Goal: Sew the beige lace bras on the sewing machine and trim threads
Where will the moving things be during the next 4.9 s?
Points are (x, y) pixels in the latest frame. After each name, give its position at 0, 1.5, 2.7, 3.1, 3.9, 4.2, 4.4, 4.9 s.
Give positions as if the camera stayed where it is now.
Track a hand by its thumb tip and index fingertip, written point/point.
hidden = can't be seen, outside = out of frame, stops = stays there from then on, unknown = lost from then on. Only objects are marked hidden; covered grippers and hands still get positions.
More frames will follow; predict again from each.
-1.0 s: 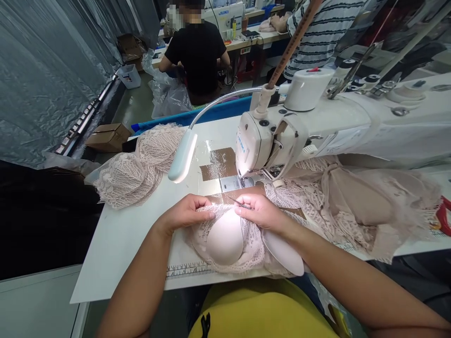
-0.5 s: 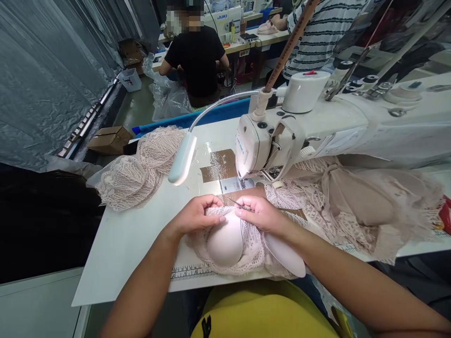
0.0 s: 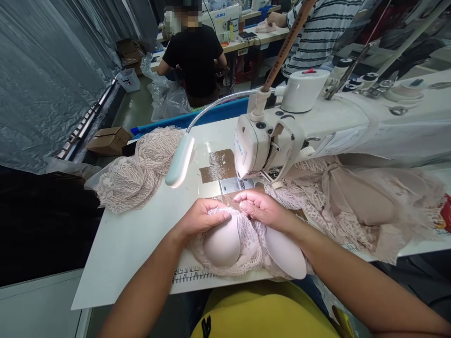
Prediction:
beige lace bra with padded cups: (243, 245) (248, 243) (253, 243) (253, 240) (257, 234) (257, 233) (262, 237) (258, 249)
small dark thread snips: (241, 200) hidden (251, 200) (249, 198) (256, 204) (260, 198) (261, 202) (255, 209)
left hand: (230, 215)/(231, 215) (229, 214)/(228, 215) (230, 223)/(237, 220) (236, 225)/(234, 213) (234, 194)/(238, 188) (236, 195)/(227, 199) (235, 199)/(225, 205) (232, 215)/(225, 199)

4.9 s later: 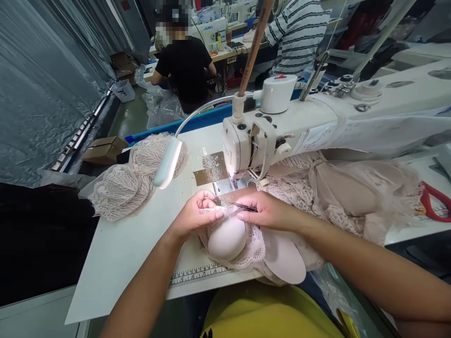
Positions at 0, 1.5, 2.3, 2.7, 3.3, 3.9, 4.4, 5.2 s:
beige lace bra with padded cups: (249, 246) (242, 249) (243, 247) (239, 253) (238, 243) (242, 245) stops
small dark thread snips: (245, 207) (232, 213) (239, 210) (234, 216) (232, 211) stops
left hand: (223, 215)/(217, 200) (217, 214)/(225, 217) (216, 217)/(212, 221) (222, 218)/(221, 219) (217, 208)/(224, 205) (220, 209)/(223, 213) stops
right hand: (241, 216)/(254, 218) (231, 216)/(224, 201) (228, 212)/(230, 211) (225, 218)/(228, 220) (231, 212)/(223, 199) (231, 209)/(224, 195) (227, 213)/(227, 210) (232, 214)/(225, 198)

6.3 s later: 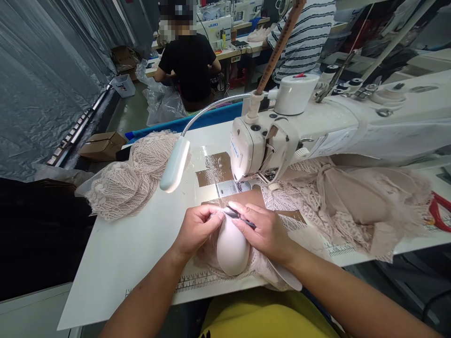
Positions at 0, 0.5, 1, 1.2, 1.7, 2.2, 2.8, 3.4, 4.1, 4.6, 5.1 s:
beige lace bra with padded cups: (248, 253) (248, 254) (248, 254) (248, 254) (248, 254) (249, 254) (251, 257) (256, 261) (255, 264) (252, 264) (252, 259)
small dark thread snips: (240, 217) (238, 217) (239, 218) (239, 218) (239, 219) (240, 219) (244, 219) (247, 214) (246, 221) (250, 214) (246, 208)
left hand: (224, 214)/(227, 218) (224, 215)/(228, 216) (224, 215)/(230, 215) (224, 215)/(229, 216) (225, 216)/(230, 216) (225, 216)/(229, 219) (227, 216)/(230, 220) (233, 222)/(234, 230) (234, 227)/(232, 234) (234, 228)/(233, 225) (228, 212)/(227, 217)
right hand: (237, 219)/(231, 202) (237, 219)/(230, 203) (236, 221)/(230, 204) (236, 220)/(230, 204) (236, 221)/(229, 205) (237, 221)/(229, 206) (237, 225)/(231, 207) (240, 214)/(242, 219) (237, 221)/(241, 229) (240, 215)/(245, 223) (243, 211)/(238, 205)

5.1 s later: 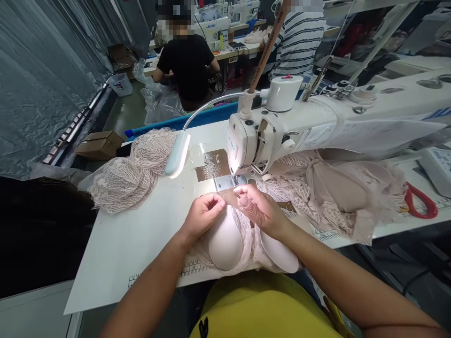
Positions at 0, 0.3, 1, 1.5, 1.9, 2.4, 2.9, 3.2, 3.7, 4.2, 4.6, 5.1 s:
small dark thread snips: (242, 197) (237, 204) (229, 198) (234, 208) (236, 206) (238, 209) (238, 208) (239, 210) (238, 210) (240, 201) (232, 199) (213, 201)
left hand: (225, 202)/(224, 207) (218, 195)/(219, 199) (207, 188)/(213, 188) (221, 217)/(211, 215) (213, 207)/(201, 207) (217, 204)/(217, 200) (216, 203)/(211, 209) (224, 210)/(224, 211) (219, 209)/(217, 216) (216, 201)/(211, 210) (215, 200)/(214, 209) (209, 195)/(216, 195)
right hand: (238, 200)/(234, 196) (234, 208)/(229, 203) (223, 207)/(224, 194) (228, 213)/(230, 213) (230, 213)/(231, 213) (232, 214)/(233, 214) (230, 213)/(234, 217) (231, 214)/(234, 218) (233, 215)/(235, 219) (236, 204)/(230, 200) (229, 202)/(226, 204) (221, 204)/(216, 206)

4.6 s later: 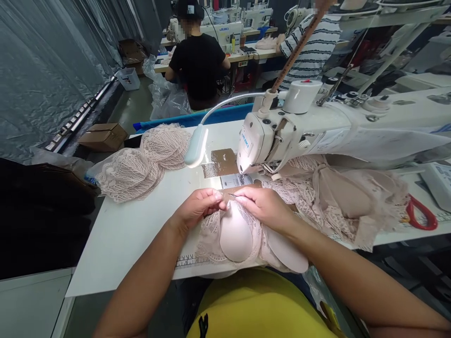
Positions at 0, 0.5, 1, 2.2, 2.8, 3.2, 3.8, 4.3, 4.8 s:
beige lace bra with padded cups: (254, 240) (252, 239) (255, 235) (261, 229) (259, 225) (259, 224) (261, 223) (254, 227) (249, 224)
small dark thread snips: (240, 196) (220, 197) hidden hidden (283, 187) stops
left hand: (224, 195)/(222, 203) (218, 190)/(225, 190) (227, 208)/(224, 211) (243, 208)/(246, 198) (241, 199)/(240, 181) (241, 199)/(240, 180) (216, 200)/(215, 187) (237, 204)/(239, 196) (240, 188)/(241, 182)
right hand: (237, 198)/(233, 200) (229, 200)/(223, 202) (256, 192)/(250, 185) (256, 193)/(251, 199) (257, 194)/(249, 193) (258, 194)/(250, 193) (282, 224)/(276, 216) (258, 216)/(258, 217) (257, 199)/(249, 198)

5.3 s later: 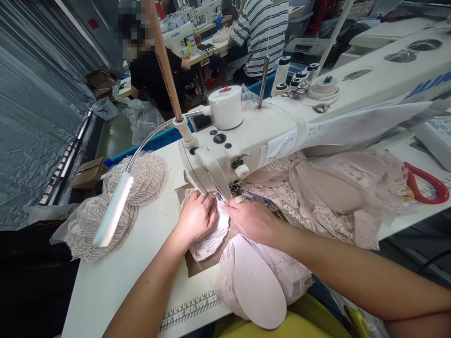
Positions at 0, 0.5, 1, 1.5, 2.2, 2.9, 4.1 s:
left hand: (213, 208)/(213, 206) (214, 210)/(215, 203) (212, 210)/(212, 204) (180, 214)/(180, 227) (208, 221)/(206, 215) (209, 220)/(206, 217) (202, 212)/(200, 205)
right hand: (238, 215)/(230, 215) (235, 214)/(231, 217) (235, 215)/(232, 219) (227, 231)/(231, 231) (236, 217)/(230, 219) (235, 213)/(227, 215) (235, 213)/(224, 211)

